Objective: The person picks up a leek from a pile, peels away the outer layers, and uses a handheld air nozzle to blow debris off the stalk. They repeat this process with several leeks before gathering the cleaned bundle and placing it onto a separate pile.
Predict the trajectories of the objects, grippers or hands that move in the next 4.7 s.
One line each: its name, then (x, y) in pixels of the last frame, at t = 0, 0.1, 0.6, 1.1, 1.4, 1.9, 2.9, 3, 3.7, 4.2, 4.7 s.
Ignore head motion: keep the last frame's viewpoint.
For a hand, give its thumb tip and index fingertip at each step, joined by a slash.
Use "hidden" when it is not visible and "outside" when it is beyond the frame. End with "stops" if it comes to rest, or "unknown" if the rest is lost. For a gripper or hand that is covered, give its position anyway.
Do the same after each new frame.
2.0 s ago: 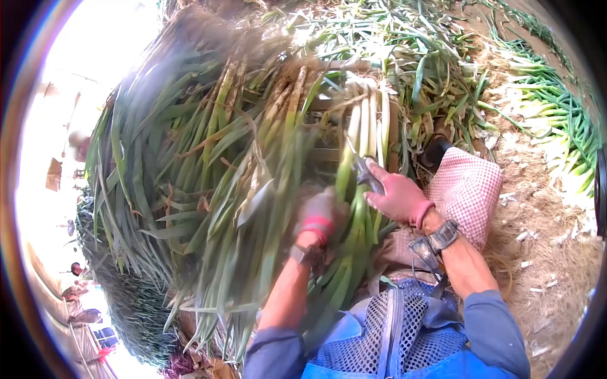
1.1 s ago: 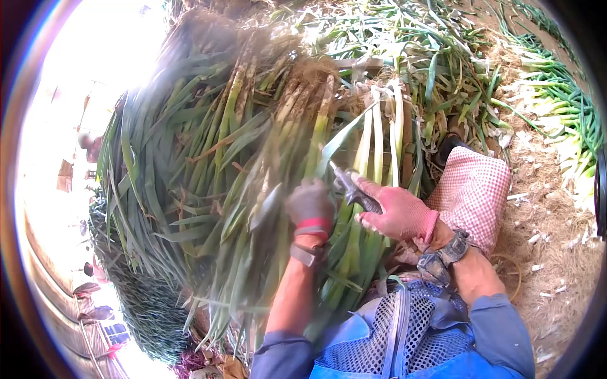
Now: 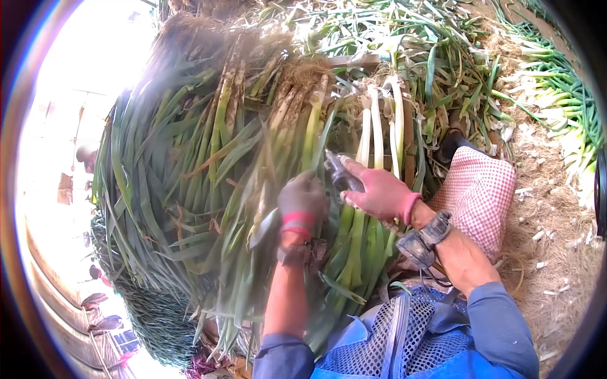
handheld air nozzle: (341, 174) (341, 154) (353, 135) (381, 185) (373, 163) (373, 170) (356, 148) (353, 134) (366, 141) (368, 146) (382, 200)
long green leek: (309, 147) (310, 146) (314, 143) (313, 147) (333, 152) (334, 148) (333, 145) (333, 144) (345, 171) (351, 173) (379, 190)
torn green leek leaf: hidden hidden hidden hidden (336, 189) (289, 83) hidden hidden hidden hidden hidden
left hand: (316, 176)/(310, 170) (321, 178)/(314, 171) (317, 170)/(305, 159) (321, 183)/(298, 164) (341, 208)/(321, 185) (258, 82)/(262, 78) (344, 179)/(323, 177) (344, 180)/(323, 176) (342, 214)/(327, 190) (345, 213)/(336, 196) (372, 234)/(357, 218)
right hand: (348, 189)/(350, 152) (345, 170)/(349, 136) (354, 144)/(358, 121) (391, 211)/(391, 170) (379, 185)/(380, 148) (380, 189)/(381, 154) (362, 166)/(363, 138) (357, 148)/(360, 122) (372, 160)/(375, 131) (374, 161)/(376, 131) (389, 216)/(386, 175)

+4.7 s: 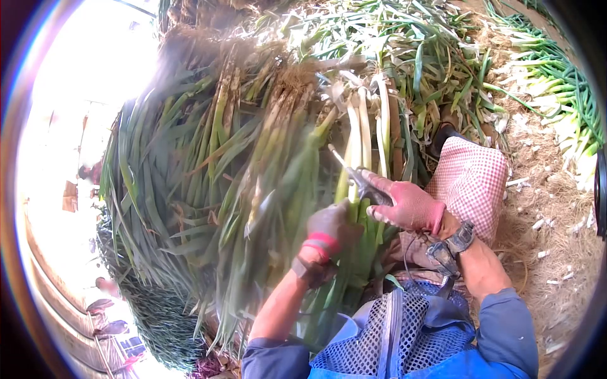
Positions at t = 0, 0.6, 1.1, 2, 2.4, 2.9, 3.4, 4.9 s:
handheld air nozzle: (366, 188) (339, 182) (326, 174) (340, 190) (332, 145) (343, 189) (323, 183) (319, 165)
long green leek: (355, 172) (336, 161) (336, 161) (336, 161) (336, 161) hidden hidden hidden
leek with loose sheath: (311, 147) (293, 144) (299, 145) (309, 146) (306, 166) (326, 173) (339, 171) (339, 171)
thin leek: hidden hidden hidden hidden hidden hidden (271, 153) (291, 140)
left hand: (361, 222)/(346, 208) (306, 181)/(297, 170) (314, 176)/(296, 164) (317, 175)/(297, 176) (321, 193)/(300, 193) (336, 215)/(319, 213) (276, 183)/(273, 179) (292, 178)/(279, 181)
right hand: (374, 203)/(370, 165) (344, 205)/(343, 168) (330, 190)/(333, 160) (348, 205)/(340, 177) (336, 161)/(339, 133) (351, 207)/(345, 168) (327, 208)/(328, 169) (323, 179)/(323, 147)

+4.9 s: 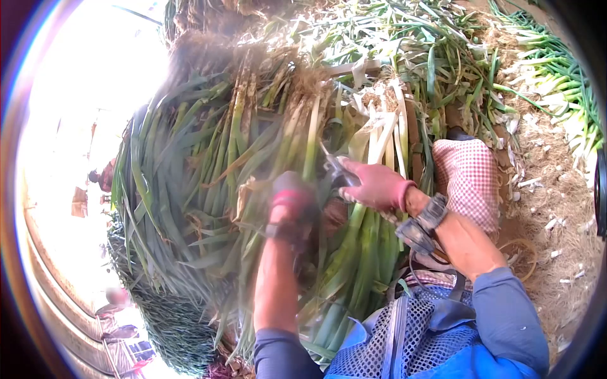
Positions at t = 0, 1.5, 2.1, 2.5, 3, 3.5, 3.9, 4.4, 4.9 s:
handheld air nozzle: (340, 171) (317, 208) (332, 195) (348, 194) (356, 202) (346, 212) (332, 174) (330, 132) (354, 180)
thin leek: (311, 147) (328, 153) stops
thick leek: hidden (280, 164) (281, 164) (278, 165) (306, 165) (309, 168) (309, 164) (315, 158) (309, 160)
left hand: (312, 184)/(299, 187) (270, 192)/(265, 185) (284, 206)/(280, 204) (270, 196)/(266, 188) (315, 211)/(300, 205) (326, 212)/(318, 209) (304, 194)/(301, 190) (324, 192)/(309, 194) (315, 183)/(314, 185)
right hand: (344, 186)/(343, 153) (327, 225)/(321, 185) (336, 215)/(332, 176) (356, 219)/(350, 180) (368, 228)/(360, 191) (357, 240)/(351, 203) (340, 191)/(338, 158) (333, 146)/(336, 121) (361, 199)/(356, 161)

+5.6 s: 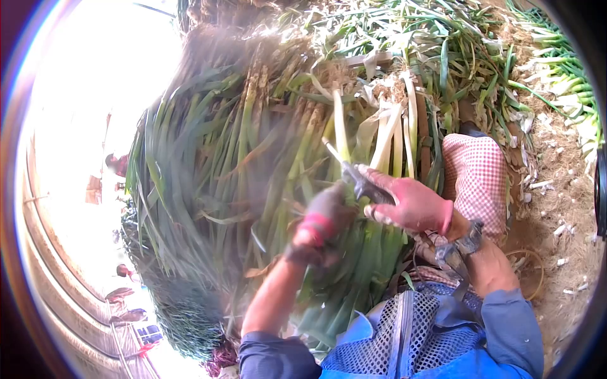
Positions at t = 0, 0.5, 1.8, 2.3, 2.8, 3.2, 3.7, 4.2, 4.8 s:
handheld air nozzle: (362, 185) (325, 184) (328, 131) (357, 192) (356, 279) (358, 246) (388, 184) (385, 136) (365, 197)
thick leek: (343, 153) (324, 159) stops
pale-stalked leek: (302, 156) (288, 165) (295, 164) (289, 154) (293, 165) (293, 165) (298, 145) (299, 144) (297, 165)
left hand: (346, 199)/(341, 191) (290, 187)/(287, 180) (301, 189)/(285, 178) (290, 177)/(278, 161) (219, 192)/(214, 178) (238, 174)/(234, 160) (305, 155)/(295, 152) (299, 157)/(290, 150) (294, 180)/(291, 167)
right hand: (371, 209)/(364, 165) (329, 206)/(324, 179) (330, 144)/(334, 122) (363, 209)/(356, 169) (371, 284)/(339, 260) (376, 252)/(353, 233) (402, 193)/(385, 181) (403, 144)/(390, 145) (394, 207)/(366, 200)

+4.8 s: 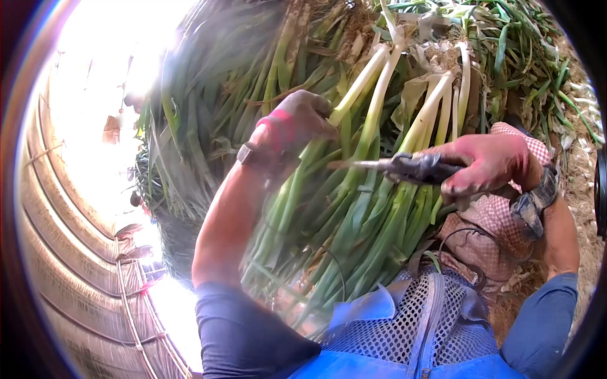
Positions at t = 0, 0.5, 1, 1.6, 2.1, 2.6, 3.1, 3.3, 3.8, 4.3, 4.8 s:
handheld air nozzle: (415, 169) (407, 218) (427, 172) (419, 131) (442, 128) (453, 141) (469, 180) (475, 178) (474, 178) (459, 193) (468, 189)
thick leek: (372, 121) (380, 149) (407, 137) (416, 162) (439, 169) (464, 132) stops
pale-stalked leek: (338, 114) (353, 134) (393, 144) (407, 158) (431, 154) (453, 126) stops
clump of leek peelings: hidden hidden hidden hidden (412, 128) (411, 133) (426, 93) (443, 98) (388, 56) (373, 59) (397, 90)
left hand: (331, 131)/(328, 115) (342, 147)/(341, 130) (377, 163)/(374, 156) (404, 169)/(399, 158) (428, 156)/(425, 148) (407, 140)/(388, 120) (422, 92)/(412, 96) (432, 99)/(431, 107) (375, 71)/(385, 81) (419, 84)/(413, 79) (419, 111)/(421, 111)
right hand: (448, 191)/(413, 172) (434, 235)/(403, 209) (441, 196)/(425, 154) (425, 149)/(426, 109) (441, 149)/(444, 108) (454, 164)/(459, 122) (469, 207)/(477, 160) (474, 199)/(479, 154) (473, 199)/(477, 160) (460, 216)/(464, 173) (467, 212)/(474, 170)

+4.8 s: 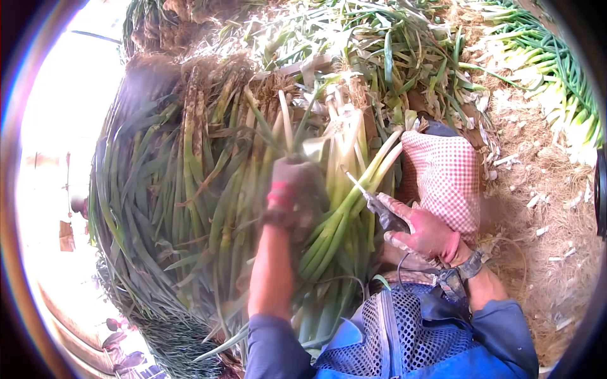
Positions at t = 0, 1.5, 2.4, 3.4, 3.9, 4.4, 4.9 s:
handheld air nozzle: (383, 212) (371, 196) (300, 137) (287, 212) (285, 134) (303, 170) (340, 212)
thin leek: (288, 137) (286, 150) (307, 172) (294, 184) stops
leek with brownish skin: (266, 168) (266, 168) (266, 168) (266, 171) (270, 156) (273, 159) (280, 169)
left hand: (315, 163)/(316, 162) (306, 174)/(293, 170) (325, 218)/(311, 191) (275, 212)/(271, 206) (271, 190)/(264, 177) (273, 192)/(268, 192) (289, 217)/(275, 220)
right hand: (390, 233)/(383, 193) (376, 214)/(366, 176) (306, 148)/(306, 121) (292, 225)/(290, 189) (287, 144)/(294, 119) (310, 188)/(311, 157) (350, 232)/(342, 185)

